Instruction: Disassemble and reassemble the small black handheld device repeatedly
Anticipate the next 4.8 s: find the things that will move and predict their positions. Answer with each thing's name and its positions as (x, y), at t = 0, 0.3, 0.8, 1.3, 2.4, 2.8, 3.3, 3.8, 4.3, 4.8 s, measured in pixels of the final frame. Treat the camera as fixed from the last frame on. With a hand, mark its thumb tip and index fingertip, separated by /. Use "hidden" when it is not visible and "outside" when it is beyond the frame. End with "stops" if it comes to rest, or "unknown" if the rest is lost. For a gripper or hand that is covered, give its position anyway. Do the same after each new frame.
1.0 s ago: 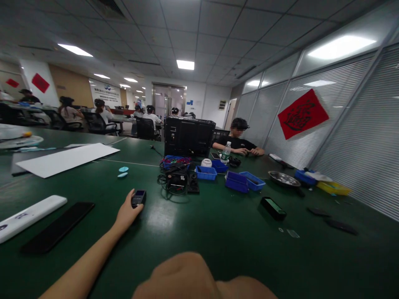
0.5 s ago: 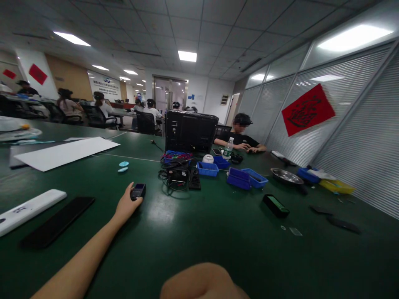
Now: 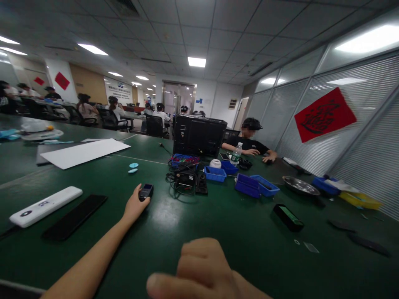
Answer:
small black device casing: (146, 193) (142, 192) (133, 184) (134, 184) (175, 205) (202, 212) (223, 209) (235, 208) (242, 199) (213, 214)
left hand: (149, 197)/(140, 184) (145, 195)/(135, 186) (137, 185)/(122, 180) (137, 186)/(128, 183) (178, 211)/(172, 198) (206, 220)/(199, 203) (205, 223)/(209, 211) (204, 222)/(207, 212) (204, 222)/(207, 212) (207, 223)/(209, 212)
right hand: (180, 278)/(161, 269) (209, 223)/(199, 223) (211, 224)/(202, 225) (210, 225)/(201, 227) (210, 224)/(201, 226) (216, 216)/(209, 213) (223, 215)/(231, 203) (234, 213)/(242, 204) (244, 202)/(245, 197) (219, 215)/(214, 217)

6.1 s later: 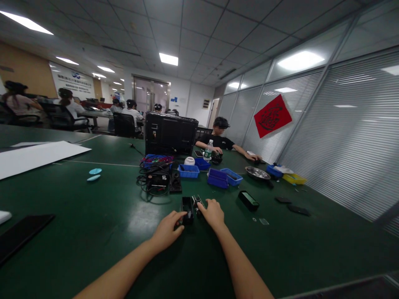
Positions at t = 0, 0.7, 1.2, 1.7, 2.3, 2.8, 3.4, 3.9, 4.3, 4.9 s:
small black device casing: (188, 211) (188, 210) (191, 212) (186, 216) (185, 219) (184, 217) (184, 217) (185, 217) (185, 216) (191, 206)
green circuit board with small screen: (198, 204) (199, 202) (204, 201) (196, 206) (199, 206) (188, 203) (186, 209) (185, 211) (184, 213) (194, 204)
left hand: (181, 228)/(187, 214) (181, 228)/(187, 214) (182, 233)/(191, 215) (178, 222)/(181, 203) (178, 226)/(178, 203) (177, 223)/(176, 200) (177, 223)/(176, 201) (177, 223)/(176, 201) (176, 221)/(175, 200) (174, 215)/(174, 200)
right hand: (199, 203)/(206, 201) (204, 204)/(207, 205) (204, 206)/(208, 199) (202, 212)/(197, 202) (204, 211)/(203, 202) (195, 211)/(193, 200) (192, 216)/(189, 206) (191, 219)/(187, 208) (190, 222)/(187, 206) (191, 210)/(194, 201)

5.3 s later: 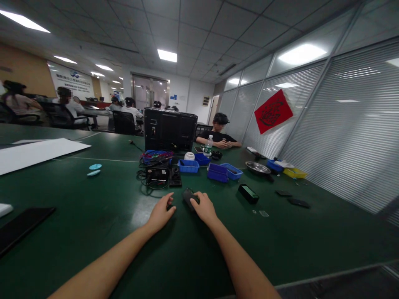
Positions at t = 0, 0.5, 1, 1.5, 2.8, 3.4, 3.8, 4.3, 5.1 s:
small black device casing: (191, 199) (191, 199) (191, 199) (196, 201) (163, 198) (119, 199) (85, 195) (94, 195) (127, 198)
left hand: (174, 208)/(174, 194) (174, 208)/(173, 194) (174, 208)/(174, 194) (175, 210)/(175, 195) (161, 207)/(164, 196) (116, 207)/(117, 196) (91, 197)/(78, 191) (98, 197)/(88, 193) (128, 203)/(122, 193)
right hand: (192, 200)/(194, 196) (196, 197)/(196, 199) (190, 202)/(196, 192) (199, 196)/(200, 201) (190, 205)/(188, 205) (190, 205)/(187, 205) (190, 206)/(187, 206) (189, 207)/(186, 206) (180, 202)/(184, 211)

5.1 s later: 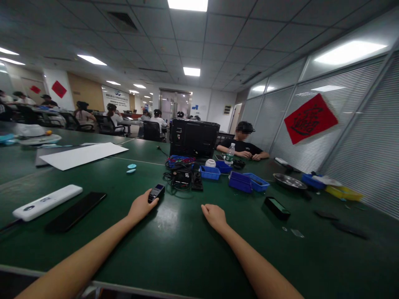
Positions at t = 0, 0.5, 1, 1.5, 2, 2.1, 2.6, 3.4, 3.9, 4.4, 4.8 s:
small black device casing: (156, 194) (185, 199) (206, 202) (229, 201) (230, 199) (233, 196) (217, 199) (206, 205) (209, 203) (206, 206) (209, 212)
left hand: (158, 199)/(152, 190) (188, 206)/(180, 193) (202, 224)/(200, 197) (194, 214)/(196, 198) (194, 215)/(199, 208) (194, 215)/(199, 209) (195, 216)/(200, 210) (195, 215)/(200, 210) (194, 215)/(200, 210) (193, 211)/(196, 197) (202, 217)/(205, 199)
right hand: (203, 206)/(206, 215) (204, 201)/(206, 211) (205, 200)/(211, 195) (227, 205)/(235, 196) (229, 202)/(236, 192) (233, 198)/(241, 189) (216, 203)/(219, 192) (207, 208)/(212, 203) (212, 203)/(212, 199) (207, 210)/(209, 203) (226, 197)/(231, 197)

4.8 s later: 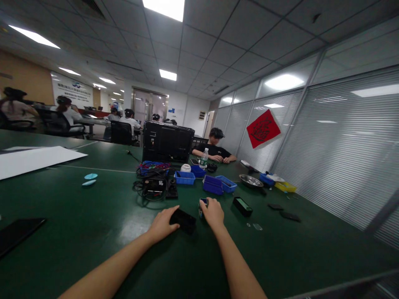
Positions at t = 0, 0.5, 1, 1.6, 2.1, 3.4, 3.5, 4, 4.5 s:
small black device casing: (183, 220) (183, 221) (182, 222) (182, 222) (182, 221) (183, 220) (183, 220) (192, 211) (206, 205)
green circuit board with small screen: (203, 207) (202, 205) (197, 207) (196, 210) (198, 207) (181, 217) (181, 217) (192, 208) (205, 203)
right hand: (200, 202)/(204, 201) (204, 210)/(206, 204) (200, 211)/(202, 207) (198, 215)/(196, 203) (201, 213)/(202, 205) (190, 218)/(188, 208) (190, 217)/(188, 209) (193, 214)/(198, 210) (204, 207)/(210, 204)

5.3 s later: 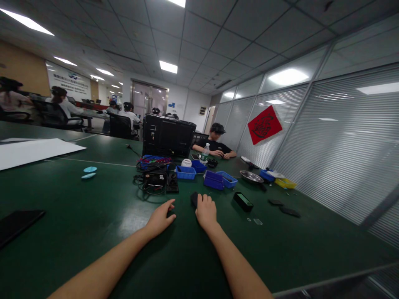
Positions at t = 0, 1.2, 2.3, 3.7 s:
small black device casing: (196, 201) (172, 206) (128, 201) (129, 202)
left hand: (174, 216)/(174, 200) (176, 213)/(171, 194) (129, 205)/(118, 192) (130, 207)/(124, 196)
right hand: (198, 207)/(199, 196) (180, 212)/(178, 207) (187, 209)/(185, 206) (184, 211)/(183, 210)

